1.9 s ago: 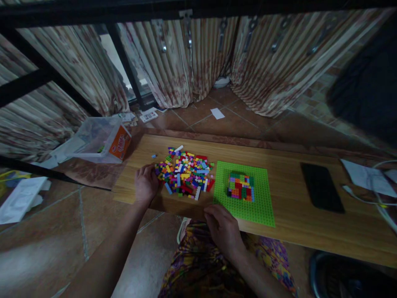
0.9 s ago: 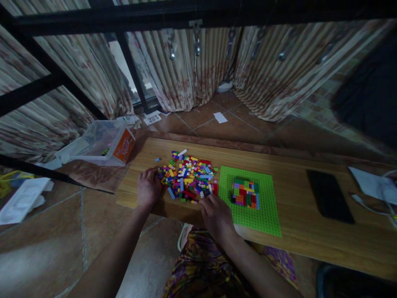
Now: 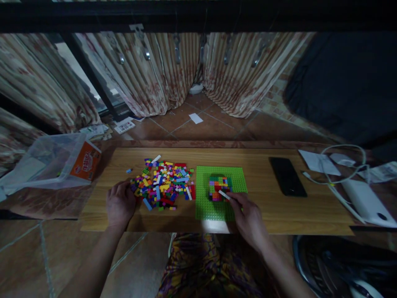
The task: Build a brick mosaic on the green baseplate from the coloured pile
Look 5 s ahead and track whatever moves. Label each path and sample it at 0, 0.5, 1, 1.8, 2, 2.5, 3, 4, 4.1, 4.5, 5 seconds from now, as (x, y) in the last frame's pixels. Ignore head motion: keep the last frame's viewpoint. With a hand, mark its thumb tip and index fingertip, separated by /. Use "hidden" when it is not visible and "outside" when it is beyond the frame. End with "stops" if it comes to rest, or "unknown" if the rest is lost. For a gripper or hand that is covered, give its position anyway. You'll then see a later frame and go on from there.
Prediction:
right hand: (231, 200)/(225, 196) (230, 193)/(223, 192) (227, 191)/(222, 191) (227, 193)/(223, 192) (226, 191)/(223, 191) (224, 190)/(222, 193) (241, 197)/(236, 194) (165, 214)/(163, 217) (162, 213)/(162, 215) stops

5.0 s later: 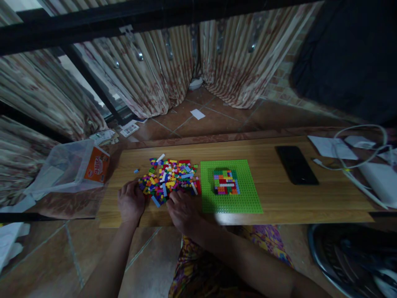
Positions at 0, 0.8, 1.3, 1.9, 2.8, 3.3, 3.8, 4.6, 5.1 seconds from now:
small green brick: hidden (202, 204) (188, 203) (195, 207) (228, 193) (235, 189) (233, 190) (234, 191) hidden
right hand: (169, 207)/(170, 209) (205, 207)/(201, 203) (191, 202)/(186, 204) (200, 206)/(195, 207) (233, 195)/(229, 192) (238, 192)/(238, 190) (236, 191)/(235, 191) (239, 190)/(238, 189) (194, 212)/(190, 212)

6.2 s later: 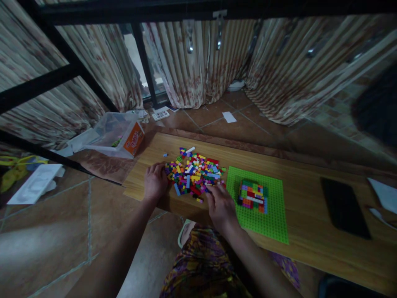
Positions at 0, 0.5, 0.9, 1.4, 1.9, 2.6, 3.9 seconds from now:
small dark blue brick: (203, 191) (240, 204) (268, 199) (260, 194) (262, 195) (261, 194) hidden
right hand: (209, 193)/(204, 188) (243, 207)/(239, 204) (272, 201)/(266, 198) (265, 195)/(257, 194) (267, 197)/(259, 197) (265, 195)/(260, 196) (280, 193)/(280, 197)

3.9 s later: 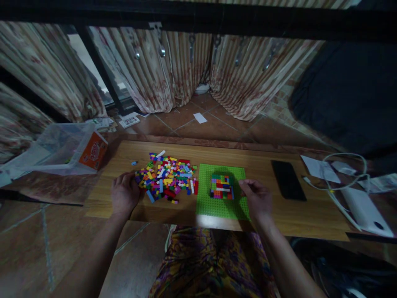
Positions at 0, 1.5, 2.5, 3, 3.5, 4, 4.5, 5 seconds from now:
short white brick: hidden (163, 172) (177, 181) (186, 192) (206, 213) (204, 208) stops
long dark blue brick: hidden hidden hidden (157, 187) (213, 216) (230, 186) stops
left hand: (135, 180)/(137, 175) (134, 181)/(138, 176) (134, 181)/(138, 176) (155, 193)/(155, 188) (212, 218)/(209, 221) (207, 212)/(203, 216) stops
right hand: (240, 180)/(242, 184) (163, 175)/(166, 171) (175, 183)/(177, 178) (188, 194)/(189, 188) (212, 217)/(209, 213) (237, 188)/(229, 186) (232, 187)/(223, 188) (230, 186)/(223, 188)

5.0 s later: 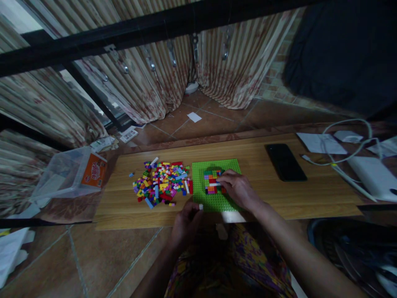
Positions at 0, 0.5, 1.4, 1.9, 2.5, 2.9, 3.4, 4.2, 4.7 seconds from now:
short white brick: (201, 207) (201, 207) (201, 207) (202, 207) (212, 207) (215, 210) (215, 212) (223, 183) (224, 184)
left hand: (202, 211)/(201, 214) (202, 212)/(201, 214) (202, 212)/(201, 214) (202, 211)/(202, 214) (215, 212)/(218, 209) (218, 213)/(221, 213) (219, 216)/(219, 223) (212, 215)/(214, 217) (212, 216)/(214, 216)
right hand: (221, 181)/(215, 184) (227, 181)/(221, 179) (224, 187)/(215, 184) (225, 189)/(216, 184) (216, 219)/(212, 205) (217, 217)/(214, 204) (218, 220)/(211, 208) (226, 188)/(222, 177) (227, 189)/(225, 176)

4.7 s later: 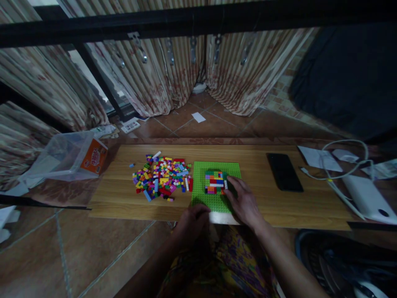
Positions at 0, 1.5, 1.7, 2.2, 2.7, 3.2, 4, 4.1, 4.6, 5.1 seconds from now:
tiny yellowish brick: (170, 199) (170, 199) (170, 199) (170, 199) (170, 199) (170, 199) (174, 205) (175, 207) (194, 211) (230, 184)
left hand: (209, 214)/(211, 216) (208, 215)/(211, 216) (207, 215)/(211, 216) (208, 216)/(211, 216) (173, 209)/(174, 208) (164, 207)/(165, 205) (172, 207)/(174, 210) (175, 207)/(177, 214) (186, 213)/(186, 222) (184, 202)/(183, 203)
right hand: (226, 190)/(225, 178) (227, 179)/(228, 183) (225, 179)/(227, 184) (223, 178)/(226, 185) (244, 182)/(243, 186) (182, 206)/(179, 208) (175, 207)/(171, 211) (178, 209)/(173, 214) (196, 212)/(193, 213) (231, 183)/(231, 182)

